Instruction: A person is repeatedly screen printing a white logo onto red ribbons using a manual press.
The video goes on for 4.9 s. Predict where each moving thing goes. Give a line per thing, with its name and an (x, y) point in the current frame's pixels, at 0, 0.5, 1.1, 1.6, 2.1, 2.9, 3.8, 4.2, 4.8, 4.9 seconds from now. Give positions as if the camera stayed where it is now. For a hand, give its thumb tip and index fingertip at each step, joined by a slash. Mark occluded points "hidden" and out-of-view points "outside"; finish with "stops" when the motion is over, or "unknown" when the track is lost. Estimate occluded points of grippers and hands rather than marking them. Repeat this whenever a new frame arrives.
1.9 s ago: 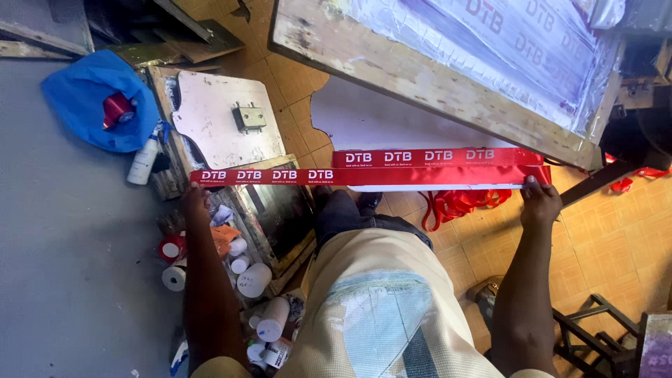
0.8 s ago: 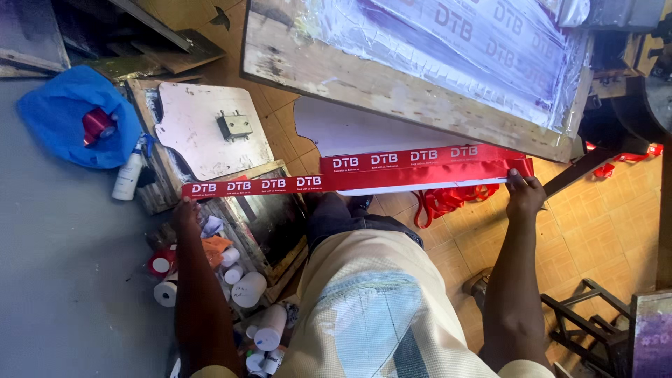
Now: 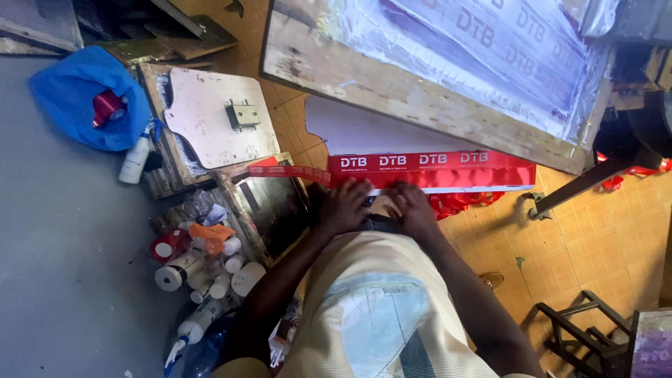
red satin ribbon: (414, 162) (414, 162) (414, 162) (409, 164) (427, 164) (383, 171) stops
left hand: (373, 207)/(371, 186) (318, 171)/(317, 173) (320, 170)/(309, 160) (328, 174)/(329, 174) (341, 170)/(343, 172) (207, 180)/(208, 181) (195, 196)/(193, 180) (193, 186)/(191, 181) (211, 185)/(204, 181) (227, 179)/(214, 183)
right hand: (383, 207)/(385, 189) (519, 174)/(532, 170) (527, 157)/(511, 153) (538, 166)/(546, 158) (562, 192)/(558, 179) (537, 170)/(540, 166) (529, 167)/(537, 170) (527, 168)/(534, 169) (525, 167)/(543, 177) (523, 165)/(539, 177)

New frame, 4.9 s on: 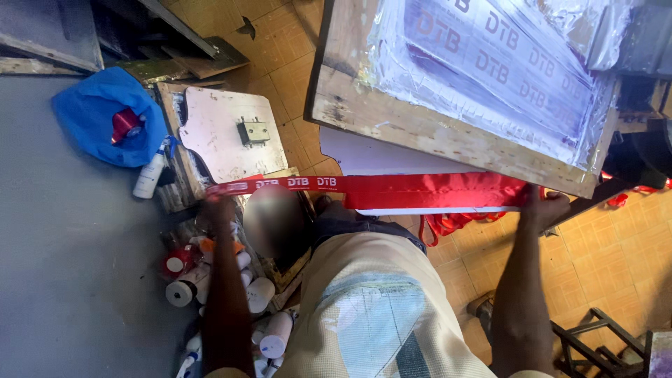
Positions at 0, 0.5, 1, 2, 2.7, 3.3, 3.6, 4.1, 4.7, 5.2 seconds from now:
red satin ribbon: (386, 183) (409, 184) (409, 184) hidden hidden hidden hidden hidden hidden hidden
wooden screen printing frame: (485, 65) (485, 65) (485, 65) (502, 85) (434, 132) (427, 130) (428, 130) (411, 118) (403, 114) (406, 125)
small dark squeegee: (633, 38) (633, 38) (633, 38) (633, 38) (554, 119) (509, 96) (502, 68) (369, 72) (338, 139) (348, 201)
left hand: (234, 192)/(222, 196) (370, 210)/(366, 185) (356, 211)/(350, 197) (283, 217)/(307, 198) (300, 216)/(308, 228) (315, 193)/(321, 205) (321, 197)/(320, 199) (319, 188)/(329, 202) (319, 189)/(331, 199) (327, 192)/(332, 200)
right hand: (530, 182)/(547, 194) (409, 199)/(415, 187) (453, 200)/(457, 199) (462, 245)/(476, 228) (576, 120)/(595, 121) (505, 94)/(516, 95) (496, 63)/(505, 65) (381, 83)/(379, 75) (360, 146)/(345, 144) (360, 199)/(358, 203)

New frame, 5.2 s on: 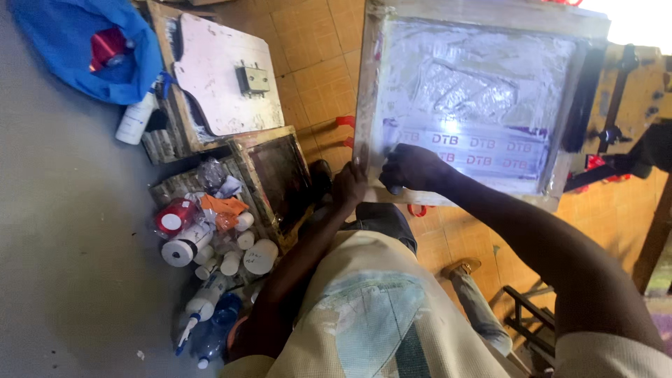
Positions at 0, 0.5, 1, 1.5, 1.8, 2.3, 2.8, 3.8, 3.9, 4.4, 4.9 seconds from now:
wooden screen printing frame: (475, 103) (475, 106) (476, 106) (473, 108) (469, 105) (457, 107) stops
small dark squeegee: (395, 176) (434, 179) (487, 169) (553, 146) (580, 151) (565, 110) (566, 100) (548, 135) (569, 152) (522, 156) (425, 136)
left hand: (357, 163)/(357, 172) (356, 160)/(356, 173) (356, 162)/(355, 172) (354, 162)/(354, 173) (353, 163)/(353, 165) (347, 166)/(333, 156) (347, 164)/(348, 175) (349, 170)/(350, 159) stops
right hand: (396, 174)/(393, 178) (429, 159)/(425, 162) (486, 173)/(473, 170) (545, 148)/(549, 136) (570, 150)/(578, 141) (545, 126)/(554, 111) (555, 116)/(552, 98) (543, 146)/(553, 133) (551, 159)/(564, 148) (524, 173)/(524, 168) (425, 149)/(433, 143)

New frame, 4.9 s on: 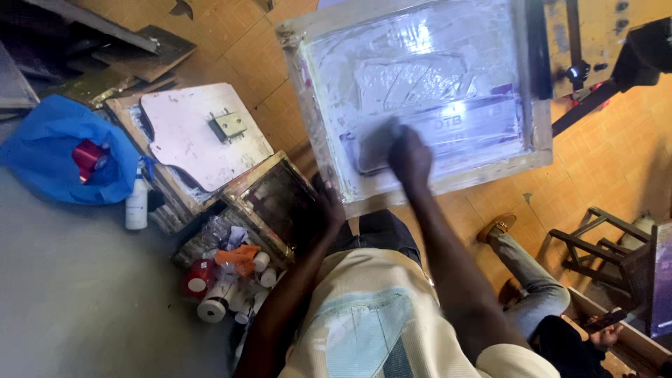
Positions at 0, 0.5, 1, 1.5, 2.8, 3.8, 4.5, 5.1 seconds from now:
wooden screen printing frame: (415, 92) (414, 95) (414, 95) (419, 95) (417, 97) (421, 93) (522, 92) (517, 37)
small dark squeegee: (386, 139) (481, 128) (419, 149) (443, 139) (327, 169) outside stops
left hand: (331, 182)/(329, 179) (327, 182)/(337, 191) (329, 182)/(337, 189) (331, 184)/(318, 175) (337, 194)/(339, 194) (323, 183)/(328, 196) (361, 191)/(362, 197) (360, 184)/(358, 179)
right hand: (395, 147)/(402, 138) (480, 135)/(483, 131) (424, 169)/(428, 160) (424, 144)/(429, 142) (344, 174)/(353, 158) (465, 106)/(479, 84) (396, 306)/(400, 309) (442, 241)/(446, 250)

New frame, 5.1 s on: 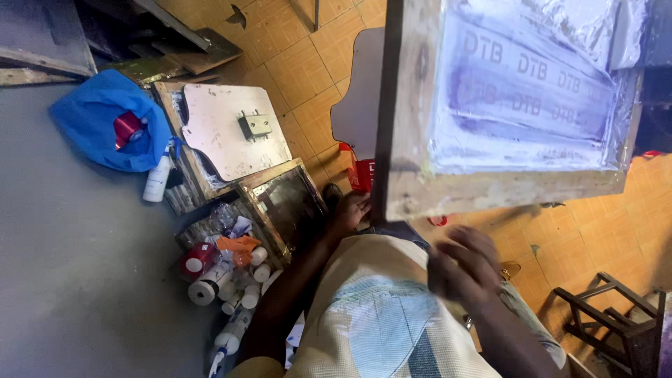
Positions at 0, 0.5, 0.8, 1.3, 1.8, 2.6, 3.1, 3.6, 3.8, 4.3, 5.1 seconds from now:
red satin ribbon: (363, 184) (363, 184) (363, 184) (453, 173) (498, 168) (416, 178) (414, 178) (411, 179) (413, 179) (412, 181) (450, 176)
wooden screen printing frame: (525, 68) outside stops
left hand: (368, 194)/(367, 190) (369, 195)/(364, 192) (366, 191)/(365, 191) (366, 190)/(363, 189) (342, 178)/(337, 178) (235, 200)/(238, 200) (220, 201)/(230, 203) (223, 205)/(230, 203) (229, 201)/(233, 205) (228, 199)/(232, 201) (368, 195)/(356, 190)
right hand: (433, 244)/(435, 252) (539, 169)/(551, 179) (565, 173)/(555, 184) (570, 162)/(576, 183) (660, 171)/(654, 152) (547, 165)/(550, 173) (547, 164)/(552, 172) (548, 164)/(553, 172) (548, 165)/(553, 172) (549, 161)/(556, 175) (466, 181)/(478, 178)

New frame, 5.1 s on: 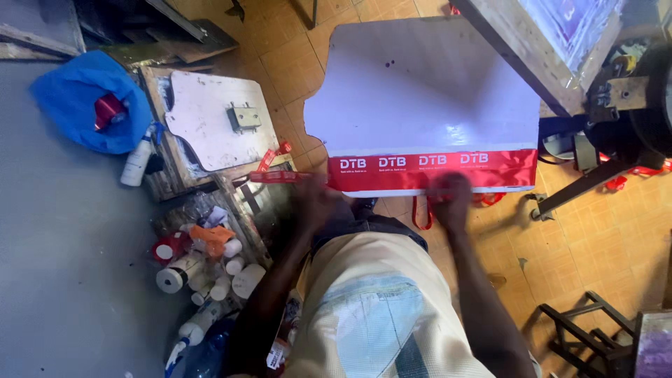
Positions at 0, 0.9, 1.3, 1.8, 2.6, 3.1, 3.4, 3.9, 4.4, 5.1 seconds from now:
red satin ribbon: (414, 162) (414, 162) (415, 160) (420, 161) (412, 160) (379, 153) (377, 158) (375, 161) stops
left hand: (334, 191)/(323, 186) (310, 153)/(328, 167) (333, 163)/(332, 165) (330, 171)/(334, 178) (233, 172)/(233, 171) (195, 167)/(198, 166) (206, 179)/(201, 171) (201, 174)/(198, 164) (200, 180)/(199, 174) (201, 172)/(204, 174)
right hand: (433, 183)/(445, 181) (545, 145)/(526, 154) (541, 150)/(518, 145) (561, 155)/(566, 152) (572, 162)/(574, 163) (527, 152)/(531, 145) (528, 151)/(533, 152) (524, 157)/(528, 156) (523, 154)/(527, 157) (521, 155)/(532, 164)

